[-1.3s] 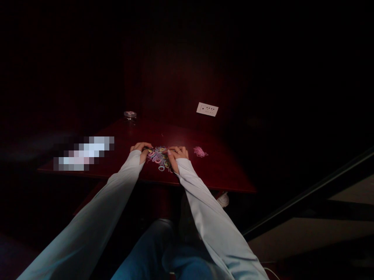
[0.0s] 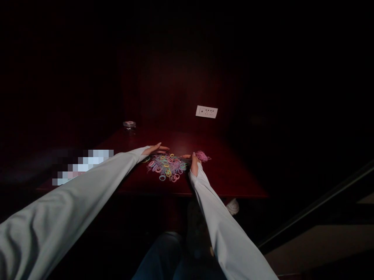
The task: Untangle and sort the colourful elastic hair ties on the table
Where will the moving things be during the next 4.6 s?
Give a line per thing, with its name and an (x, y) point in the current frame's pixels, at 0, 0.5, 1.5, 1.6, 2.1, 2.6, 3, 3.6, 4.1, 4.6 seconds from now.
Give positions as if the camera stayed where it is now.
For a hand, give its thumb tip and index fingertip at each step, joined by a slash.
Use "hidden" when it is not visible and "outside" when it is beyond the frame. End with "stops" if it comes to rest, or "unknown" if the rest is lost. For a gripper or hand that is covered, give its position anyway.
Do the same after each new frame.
left hand: (160, 142)/(169, 150) (154, 144)/(161, 147) (152, 161)/(155, 159) (153, 161)/(156, 158) (155, 149)/(155, 154) (156, 148)/(154, 156) (154, 146)/(153, 156) (160, 154)/(164, 152) (162, 161)/(164, 164) (160, 157)/(160, 161)

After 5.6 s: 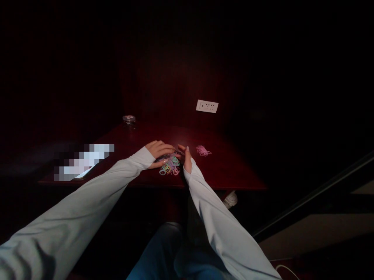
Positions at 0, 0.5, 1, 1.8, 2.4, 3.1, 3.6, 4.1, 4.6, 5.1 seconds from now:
left hand: (167, 161)/(174, 154) (167, 160)/(170, 157) (159, 147)/(163, 143) (165, 159)/(172, 149) (163, 150)/(169, 145) (163, 148)/(169, 147) (164, 150)/(169, 147) (165, 155)/(171, 150) (162, 146)/(169, 147) (163, 149)/(168, 146)
right hand: (187, 146)/(177, 145) (200, 145)/(183, 146) (193, 148)/(183, 150) (183, 152)/(175, 157) (176, 153)/(170, 161) (178, 153)/(171, 164) (182, 152)/(174, 156) (187, 155)/(181, 155) (186, 156)/(178, 157) (183, 156)/(176, 159)

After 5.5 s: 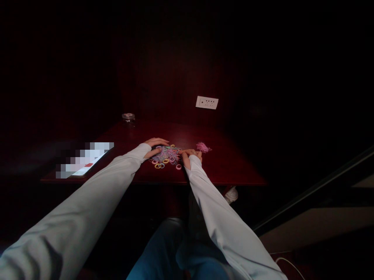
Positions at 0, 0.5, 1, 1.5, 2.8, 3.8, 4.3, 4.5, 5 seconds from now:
pile of colourful hair ties: (167, 156) (161, 155) (159, 155) (158, 155) (161, 155) stops
left hand: (162, 147)/(168, 146) (158, 141)/(164, 142) (161, 142)/(164, 146) (161, 141)/(164, 146) (162, 142)/(165, 147) (167, 149)/(167, 149) (166, 148)/(166, 148) (166, 148)/(166, 149) (167, 153)/(169, 145)
right hand: (183, 152)/(177, 154) (170, 152)/(169, 150) (167, 153)/(167, 150) (162, 156)/(162, 151) (170, 152)/(170, 153) (171, 148)/(170, 150) stops

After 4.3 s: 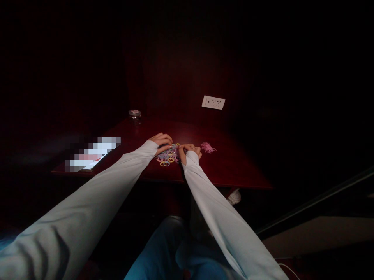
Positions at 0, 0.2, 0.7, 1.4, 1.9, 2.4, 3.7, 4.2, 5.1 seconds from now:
left hand: (172, 146)/(171, 147) (172, 146)/(171, 147) (173, 152)/(174, 144) (171, 145)/(171, 148) (170, 145)/(170, 148) (168, 142)/(169, 145) (172, 157)/(175, 146) (170, 148)/(174, 145) (165, 142)/(169, 140)
right hand: (179, 146)/(177, 149) (176, 146)/(176, 149) (178, 145)/(176, 147) (216, 142)/(215, 144) (220, 145)/(218, 146) (202, 141)/(197, 156) (177, 147)/(170, 155) (192, 139)/(180, 150) (187, 143)/(180, 149)

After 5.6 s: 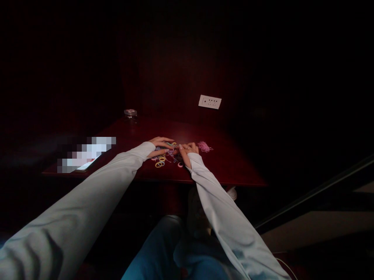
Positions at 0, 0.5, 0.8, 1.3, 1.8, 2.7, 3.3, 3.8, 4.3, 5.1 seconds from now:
right hand: (178, 144)/(171, 153) (191, 137)/(180, 149) (180, 142)/(172, 155) (178, 144)/(170, 153) (174, 149)/(168, 153) (176, 146)/(169, 151) (177, 145)/(171, 152) (173, 150)/(170, 154) (174, 149)/(170, 152) (173, 149)/(169, 150)

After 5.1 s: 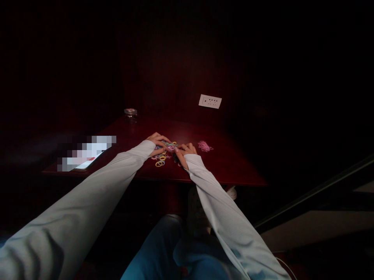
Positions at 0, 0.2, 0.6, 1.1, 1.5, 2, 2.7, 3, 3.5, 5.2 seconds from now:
left hand: (166, 148)/(169, 150) (165, 148)/(169, 150) (166, 149)/(169, 150) (166, 147)/(169, 148) (167, 146)/(168, 145) (166, 147)/(167, 145) (168, 145)/(168, 145) (161, 134)/(163, 137) (165, 138)/(172, 141) (166, 150)/(170, 141)
right hand: (173, 148)/(169, 150) (173, 149)/(169, 150) (172, 151)/(170, 153) (172, 151)/(169, 152) (173, 151)/(169, 147) (175, 148)/(172, 146) (176, 146)/(174, 149) (181, 144)/(179, 151) (183, 140)/(175, 155) unknown

